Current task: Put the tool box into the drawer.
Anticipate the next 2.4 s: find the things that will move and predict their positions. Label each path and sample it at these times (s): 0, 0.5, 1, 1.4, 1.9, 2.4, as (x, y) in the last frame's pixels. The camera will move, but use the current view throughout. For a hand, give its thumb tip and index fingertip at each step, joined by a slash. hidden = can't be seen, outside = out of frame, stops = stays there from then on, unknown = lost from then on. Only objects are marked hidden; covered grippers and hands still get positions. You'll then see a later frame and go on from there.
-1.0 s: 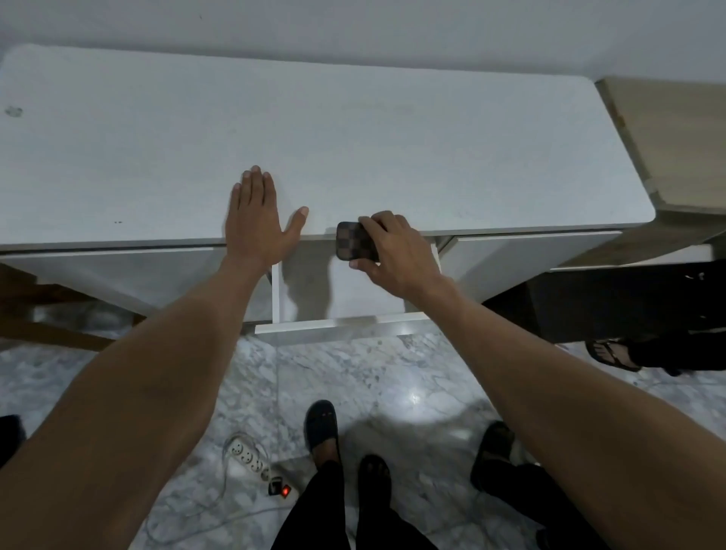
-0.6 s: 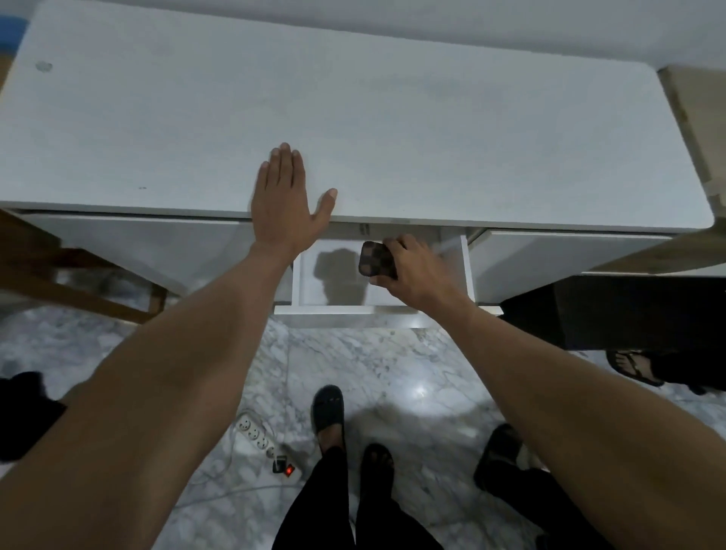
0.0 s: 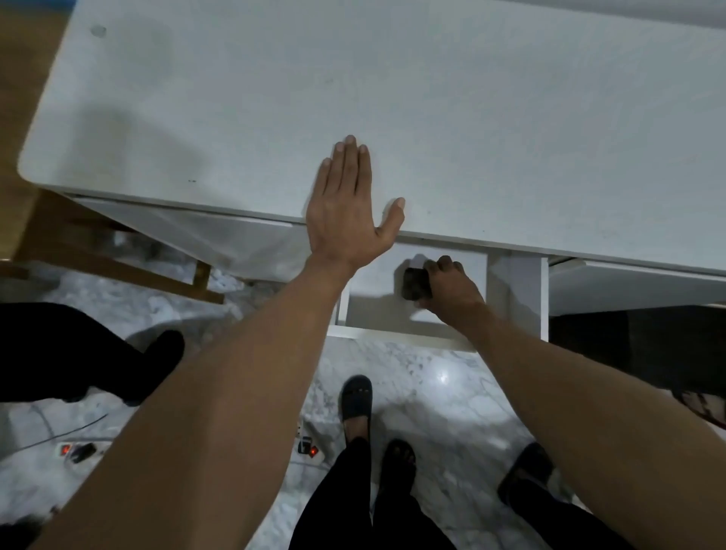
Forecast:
small brown checkered tool box: (422, 284) (430, 295) (446, 322) (446, 322) (446, 322) hidden
white drawer: (442, 301) (442, 301) (442, 301) (447, 303) (448, 270) (440, 255)
left hand: (390, 194)/(351, 148) (394, 197)/(355, 150) (402, 338)/(372, 293) (405, 391)/(370, 331) (408, 324)/(377, 275) (408, 282)/(381, 241)
right hand: (419, 306)/(431, 269) (443, 285)/(460, 256) (507, 375)/(534, 330) (492, 408)/(523, 359) (491, 341)/(524, 298) (492, 291)/(523, 253)

